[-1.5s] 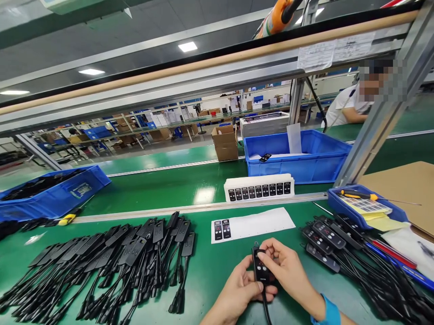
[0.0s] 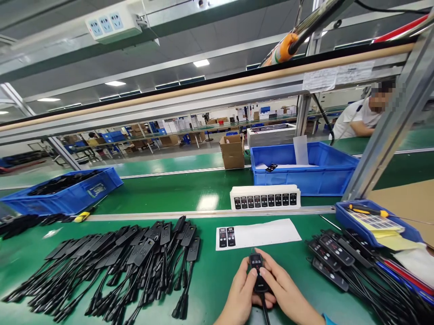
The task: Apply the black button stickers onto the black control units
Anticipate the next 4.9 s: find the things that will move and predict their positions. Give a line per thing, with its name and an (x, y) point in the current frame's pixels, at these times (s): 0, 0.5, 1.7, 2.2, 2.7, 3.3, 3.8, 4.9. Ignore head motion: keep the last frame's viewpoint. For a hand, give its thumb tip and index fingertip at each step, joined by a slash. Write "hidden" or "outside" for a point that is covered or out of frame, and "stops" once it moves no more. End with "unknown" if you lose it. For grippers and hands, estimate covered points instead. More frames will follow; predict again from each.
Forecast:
black control unit with circuit board and cable: (258, 272) (258, 270) (257, 273) (257, 271) (257, 270) (257, 269) (256, 272) (251, 259)
black control unit front cover: (258, 270) (258, 269) (257, 271) (257, 270) (257, 268) (257, 268) (256, 270) (250, 258)
left hand: (256, 266)/(259, 260) (255, 263)/(261, 258) (259, 269)/(259, 257) (259, 270)/(257, 257) (258, 268)/(258, 256) (261, 271)/(260, 258) (263, 273)/(261, 264) (254, 268)/(241, 240)
right hand: (262, 266)/(254, 249) (262, 263)/(254, 249) (262, 270)/(254, 251) (260, 270)/(254, 254) (260, 269)/(253, 252) (259, 270)/(254, 253) (261, 271)/(255, 254) (256, 278)/(254, 284)

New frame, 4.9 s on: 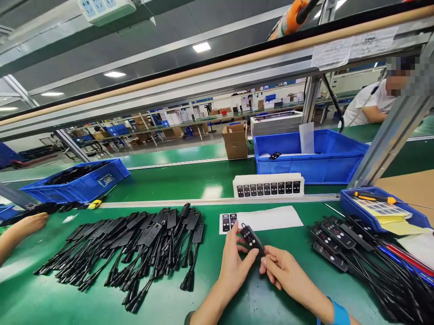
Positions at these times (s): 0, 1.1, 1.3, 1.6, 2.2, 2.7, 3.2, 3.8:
black control unit with circuit board and cable: (252, 241) (267, 227) (267, 227) (271, 229) (272, 229) (271, 230) (270, 231) (273, 240)
black control unit front cover: (251, 240) (247, 249) (248, 248) (250, 246) (261, 255) (261, 259) (261, 261) (252, 249)
left hand: (255, 249)/(243, 225) (249, 272)/(255, 233) (256, 275)/(259, 238) (264, 263)/(260, 240) (275, 273)/(273, 253) (262, 253)/(272, 254) (263, 253)/(269, 253) (250, 240)/(258, 242)
right hand: (257, 258)/(255, 263) (271, 241)/(264, 239) (270, 242)/(267, 244) (267, 245)/(268, 244) (267, 247)/(270, 245) (265, 248)/(268, 244) (267, 249)/(268, 249) (275, 238)/(274, 256)

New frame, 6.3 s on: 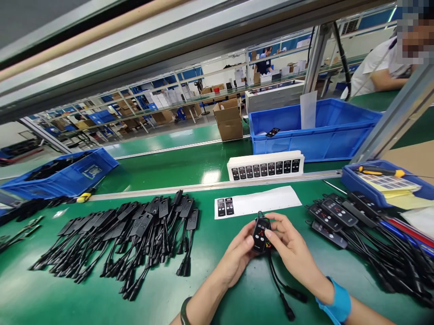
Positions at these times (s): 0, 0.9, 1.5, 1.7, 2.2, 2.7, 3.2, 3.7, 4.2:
left hand: (258, 241)/(260, 223) (276, 257)/(269, 238) (275, 254)/(270, 241) (272, 252)/(270, 245) (260, 236)/(261, 234) (259, 238)/(257, 240) stops
right hand: (266, 230)/(263, 218) (269, 225)/(268, 225) (268, 224)/(268, 222) (267, 222)/(267, 236) (261, 236)/(253, 217) (260, 242)/(251, 220) (259, 241)/(250, 220) (260, 243)/(251, 230) (260, 244)/(251, 232)

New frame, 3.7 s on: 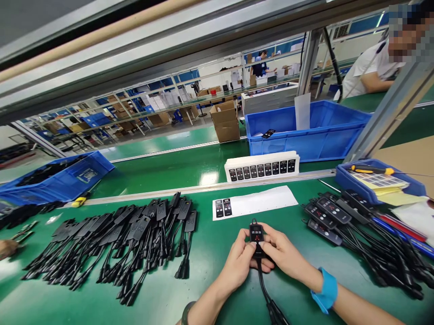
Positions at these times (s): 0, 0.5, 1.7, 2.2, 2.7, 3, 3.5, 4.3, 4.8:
black control unit with circuit board and cable: (257, 239) (257, 239) (256, 239) (257, 239) (252, 232) (253, 229) (251, 233) (270, 208) (270, 209)
black control unit front cover: (257, 238) (257, 238) (256, 238) (257, 238) (252, 232) (250, 228) (242, 235) (258, 238) (259, 240)
left hand: (259, 240)/(257, 239) (259, 239)/(258, 238) (258, 238)/(257, 236) (263, 248)/(260, 236) (250, 231)/(253, 224) (254, 242)/(243, 210) (246, 250)/(251, 223) (259, 246)/(262, 237) (259, 239)/(256, 246)
right hand: (258, 243)/(249, 230) (258, 243)/(249, 232) (258, 242)/(248, 225) (258, 242)/(249, 230) (254, 246)/(245, 226) (256, 246)/(245, 224) (258, 251)/(247, 225) (263, 228)/(261, 218) (264, 226)/(262, 218)

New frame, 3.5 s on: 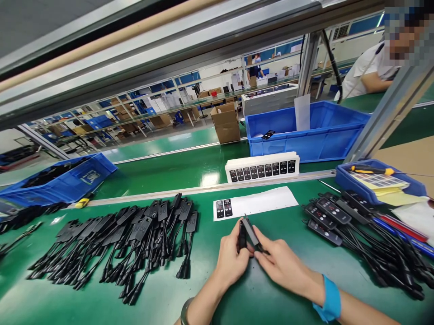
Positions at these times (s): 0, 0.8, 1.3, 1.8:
black control unit with circuit board and cable: (252, 234) (270, 209) stops
black control unit front cover: (242, 236) (258, 238) stops
left hand: (247, 250)/(251, 224) (259, 246)/(262, 238) (259, 239)/(256, 246) (253, 234)/(256, 245)
right hand: (258, 251)/(247, 225) (263, 228)/(261, 218) (264, 227)/(262, 218) (263, 230)/(260, 223)

